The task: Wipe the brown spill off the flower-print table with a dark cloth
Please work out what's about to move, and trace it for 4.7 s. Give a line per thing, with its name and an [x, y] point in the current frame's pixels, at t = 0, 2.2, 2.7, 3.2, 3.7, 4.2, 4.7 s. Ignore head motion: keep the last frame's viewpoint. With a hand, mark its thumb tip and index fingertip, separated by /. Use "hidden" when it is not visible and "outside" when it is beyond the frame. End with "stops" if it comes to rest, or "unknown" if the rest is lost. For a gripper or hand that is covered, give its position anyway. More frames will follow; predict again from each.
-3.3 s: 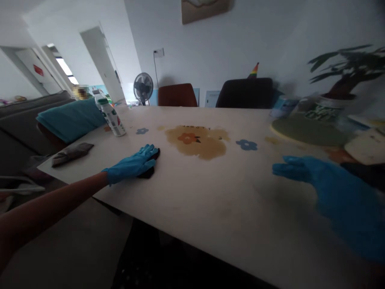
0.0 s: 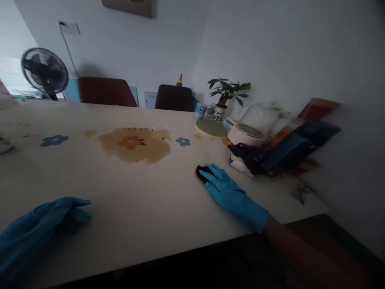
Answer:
black cleaning cloth: [205, 174] [167, 189] [196, 144] [193, 143] [126, 188] [136, 197] hidden
right hand: [207, 182]/[197, 170] [170, 202]/[159, 188] [195, 148]/[192, 141] [191, 147]/[189, 140] [116, 210]/[112, 194] [138, 211]/[121, 203] unknown

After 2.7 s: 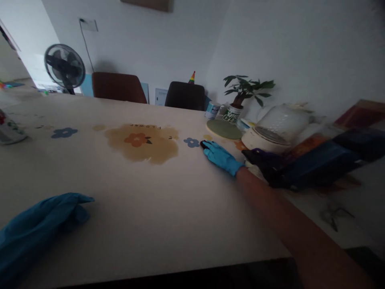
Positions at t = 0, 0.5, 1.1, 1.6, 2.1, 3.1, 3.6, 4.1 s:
black cleaning cloth: [205, 145] [201, 144] [128, 188] [137, 199] hidden [91, 224] [136, 204] [171, 189]
right hand: [204, 150]/[201, 142] [199, 148]/[197, 141] [115, 211]/[112, 193] [137, 215]/[120, 203] unknown

